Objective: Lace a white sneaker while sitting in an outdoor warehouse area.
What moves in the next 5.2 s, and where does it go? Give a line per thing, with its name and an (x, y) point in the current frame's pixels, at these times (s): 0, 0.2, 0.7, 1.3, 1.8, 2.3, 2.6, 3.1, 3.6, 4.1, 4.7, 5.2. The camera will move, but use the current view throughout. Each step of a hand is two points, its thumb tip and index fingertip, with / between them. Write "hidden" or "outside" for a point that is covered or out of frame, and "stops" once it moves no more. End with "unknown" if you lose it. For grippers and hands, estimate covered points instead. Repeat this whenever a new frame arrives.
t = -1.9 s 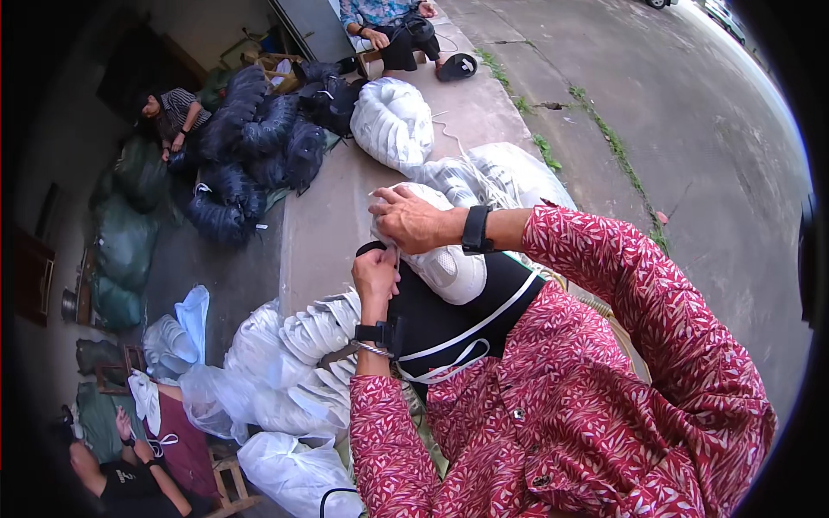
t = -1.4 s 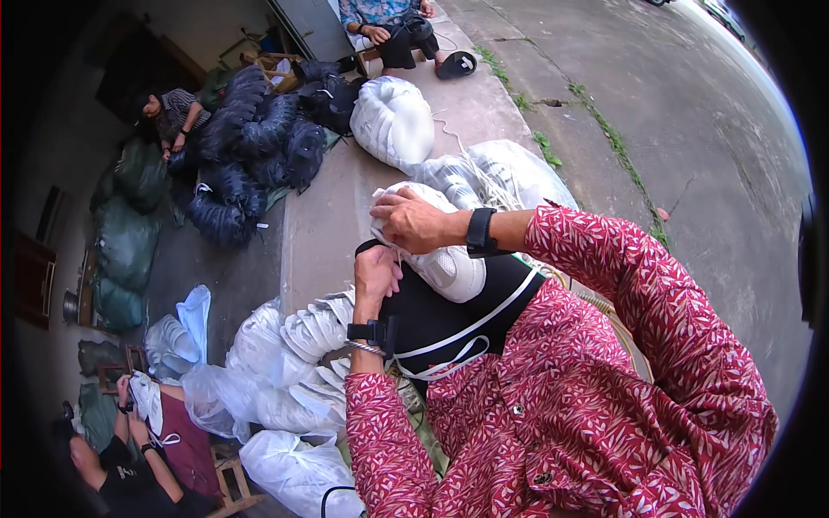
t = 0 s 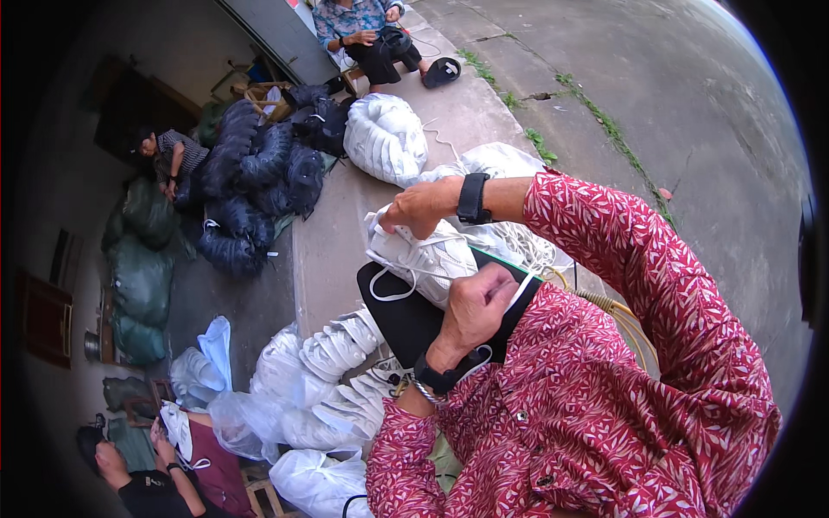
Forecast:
white shoelace: (408, 268) (417, 245) (395, 256) (356, 270) (393, 255) (391, 251) (399, 241) (407, 249) (407, 242) (408, 245) (407, 256) (404, 253)
left hand: (508, 283)/(505, 283) (414, 253)/(411, 248) (357, 277)/(356, 276) (314, 304)/(316, 303) (310, 307)/(316, 306) (351, 297)/(354, 295) (398, 298)/(394, 301) (376, 267)/(371, 262) (414, 245)/(405, 245) (406, 257)/(400, 256) (388, 271)/(375, 266) (385, 272)/(380, 271)
right hand: (415, 231)/(391, 231) (420, 227)/(401, 226) (414, 235)/(408, 226) (361, 251)/(374, 258) (383, 208)/(386, 216) (404, 147)/(399, 159) (439, 113)/(434, 121) (479, 89)/(471, 95) (420, 239)/(425, 228) (416, 244)/(406, 237) (428, 236)/(430, 228) (426, 242)/(427, 232)

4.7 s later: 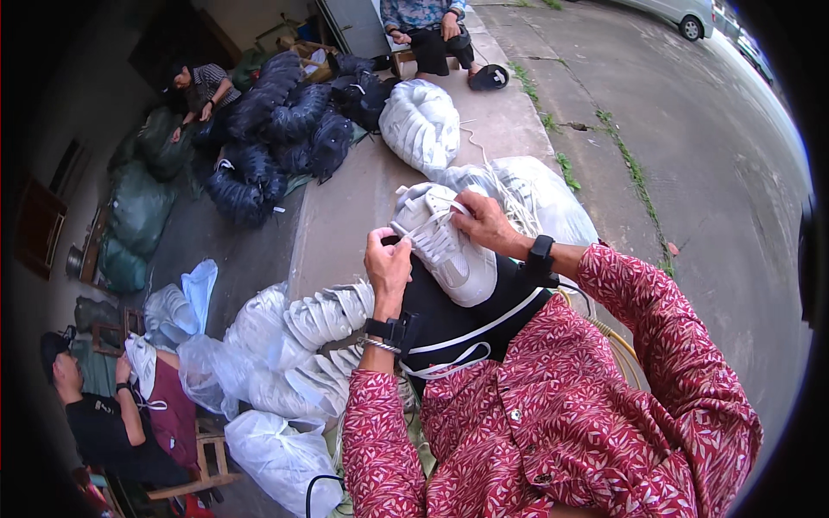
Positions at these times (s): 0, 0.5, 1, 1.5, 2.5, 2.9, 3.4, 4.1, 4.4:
left hand: (407, 241)/(395, 233) (406, 240)/(399, 239) (434, 232)/(429, 230) (404, 242)/(393, 237) (390, 238)/(381, 226) (387, 237)/(378, 230) (413, 233)/(408, 227) (419, 232)/(416, 229) (414, 237)/(413, 232)
right hand: (457, 216)/(459, 209) (454, 221)/(457, 212) (451, 233)/(447, 221) (455, 217)/(458, 208) (560, 98)/(554, 111) (609, 117)/(598, 119) (442, 226)/(443, 224) (447, 222)/(441, 208) (446, 216)/(446, 206)

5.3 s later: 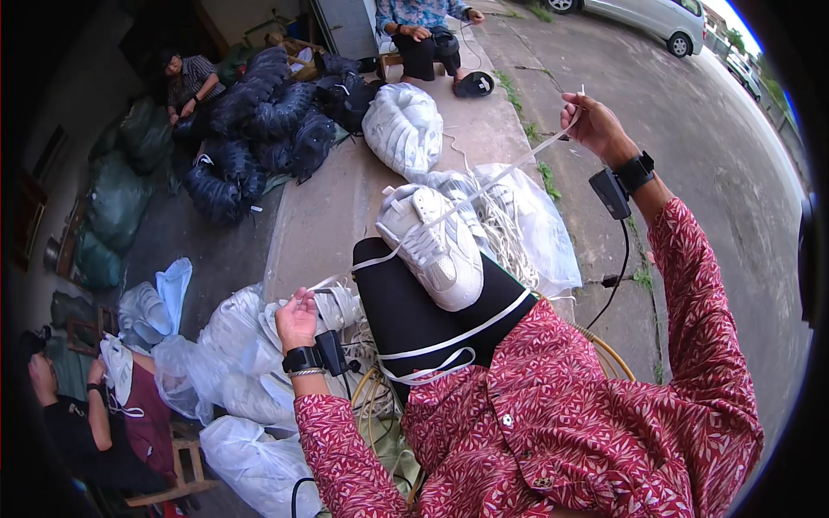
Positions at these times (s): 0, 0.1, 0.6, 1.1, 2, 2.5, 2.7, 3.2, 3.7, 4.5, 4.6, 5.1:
white sneaker upper: (434, 246) (434, 246) (434, 246) (434, 246) (433, 246) (434, 243) (435, 247) (436, 245) (444, 246) (436, 246) (441, 244) (441, 225)
white shoelace: (422, 233) (423, 231) (422, 234) (424, 230) (417, 235) (420, 236) (422, 238) (424, 236) (439, 228) (421, 228) (397, 228) (360, 238)
left hand: (294, 293)/(299, 288) (277, 315)/(282, 309) (330, 263)/(334, 261) (389, 243)/(393, 248) (388, 241)/(386, 240) (390, 239)/(382, 231) (385, 243)/(385, 224) (386, 238)/(387, 230) (436, 229)/(433, 228) (388, 222)/(388, 220) (344, 239)/(345, 240) (321, 242)/(322, 243)
right hand: (578, 95)/(564, 97) (589, 93)/(575, 92) (538, 126)/(536, 133) (589, 155)/(587, 159) (434, 207)/(440, 220) (430, 207)/(440, 205) (428, 203)/(410, 187) (436, 215)/(428, 202) (434, 215)/(433, 203) (434, 214)/(433, 210) (429, 208)/(428, 208) (378, 254)/(383, 250)

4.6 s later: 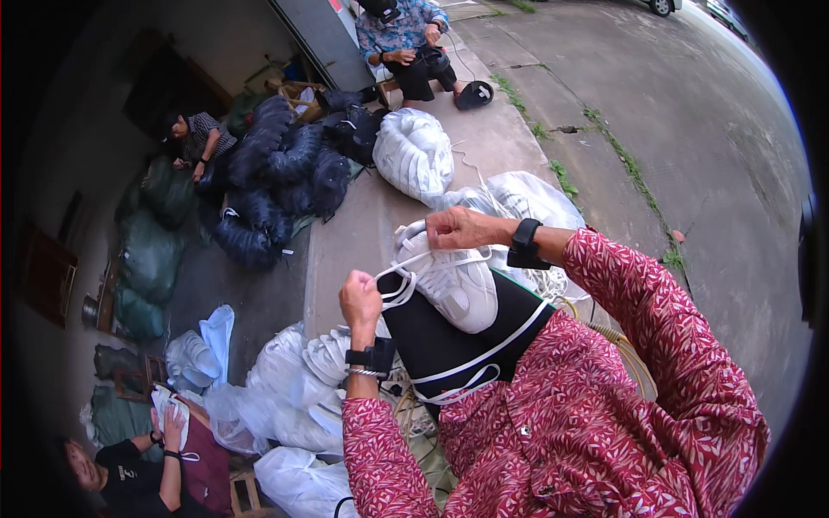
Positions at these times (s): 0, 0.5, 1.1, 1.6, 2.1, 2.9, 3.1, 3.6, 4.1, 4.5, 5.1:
white sneaker upper: (452, 276) (449, 259) (450, 273) (450, 273) (450, 273) (450, 274) (449, 273) (449, 273) (449, 283) (449, 277) (455, 279)
white shoelace: (412, 265) (378, 282) (418, 260) (418, 255) (424, 266) (422, 269) (422, 267) (427, 266) (417, 274) (418, 262) (437, 261)
left hand: (367, 281)/(368, 282) (345, 289)/(346, 290) (330, 303)/(339, 301) (364, 285)/(362, 280) (388, 287)/(387, 272) (397, 283)/(400, 284) (399, 283)/(403, 285) (397, 278)/(391, 272) (392, 281)/(392, 270) (393, 271)/(390, 270) (424, 262)/(420, 259)
right hand: (436, 244)/(436, 243) (395, 295)/(400, 290) (412, 213)/(411, 231) (462, 150)/(456, 160) (474, 185)/(469, 194) (444, 225)/(444, 224) (443, 231)/(444, 228) (441, 243)/(442, 243) (426, 252)/(426, 241) (424, 247)/(402, 236) (435, 248)/(420, 235)

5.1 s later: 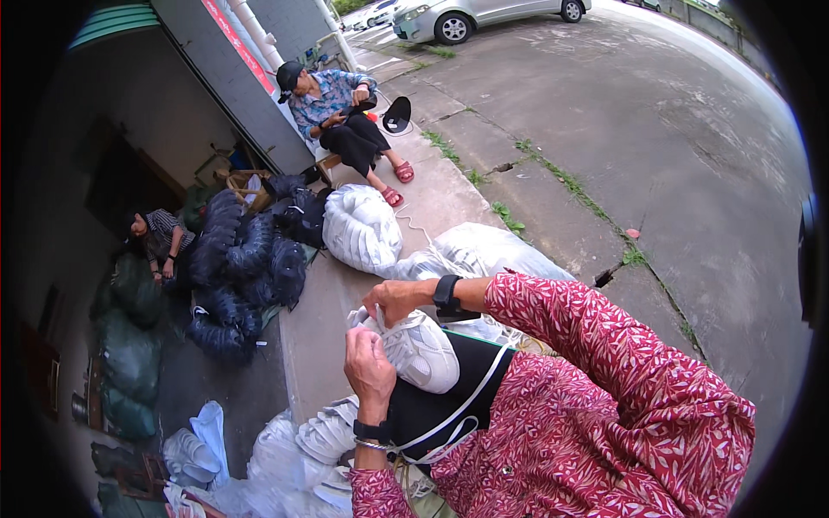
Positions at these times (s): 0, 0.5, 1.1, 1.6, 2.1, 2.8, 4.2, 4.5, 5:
white sneaker upper: (414, 348) (414, 347) (412, 345) (405, 332) (414, 291) (409, 301) (419, 326) (436, 338) (441, 350)
white shoelace: (392, 337) (397, 336) (373, 345) (382, 317) (401, 275) (391, 285) (400, 317) hidden hidden
white sneaker upper: hidden hidden hidden (443, 376) (425, 349) (432, 360) (334, 365) (390, 334) (405, 331)
left hand: (379, 342)/(375, 340) (379, 326)/(376, 322) (320, 379)/(320, 379) (339, 367)/(336, 362) (374, 331)/(376, 328) (409, 354)/(398, 347) (329, 366)/(340, 359) (355, 326)/(355, 332) (370, 318)/(369, 330)
right hand: (390, 325)/(374, 316) (392, 327)/(385, 317) (367, 308)/(360, 299) (385, 293)/(377, 289) (419, 274)/(409, 272) (429, 280)/(410, 264) (402, 280)/(389, 279) (384, 299)/(381, 303) (360, 283)/(362, 274)

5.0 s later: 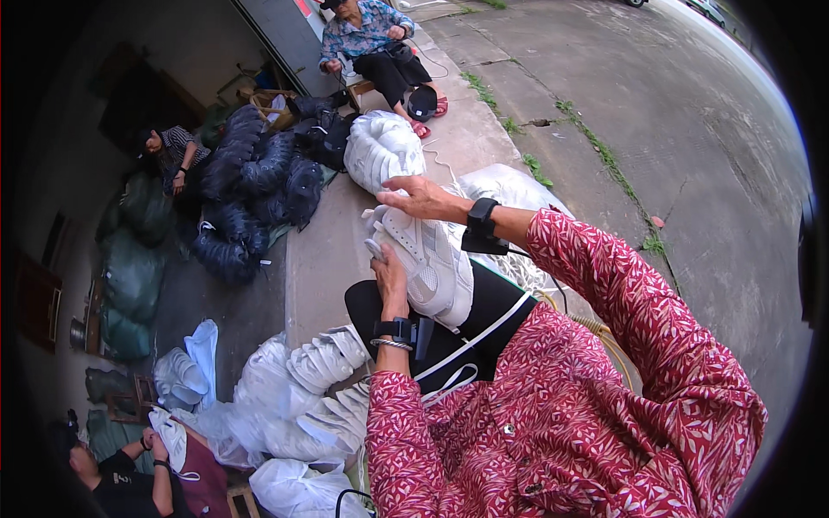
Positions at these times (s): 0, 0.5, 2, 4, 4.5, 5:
white sneaker upper: (421, 262) (426, 265) (408, 273) stops
white shoelace: (464, 350) (464, 350) (456, 279) (437, 314) (442, 306) (420, 298)
left hand: (386, 242)/(382, 255) (436, 274)/(404, 267) (417, 323)/(429, 337) (421, 328)/(428, 339) (424, 323)/(431, 335) (408, 314)/(419, 326)
right hand: (384, 201)/(386, 193) (409, 238)/(403, 221) (490, 233)/(498, 258) (449, 307)/(451, 308) (455, 311)/(433, 295) (437, 287)/(437, 287)

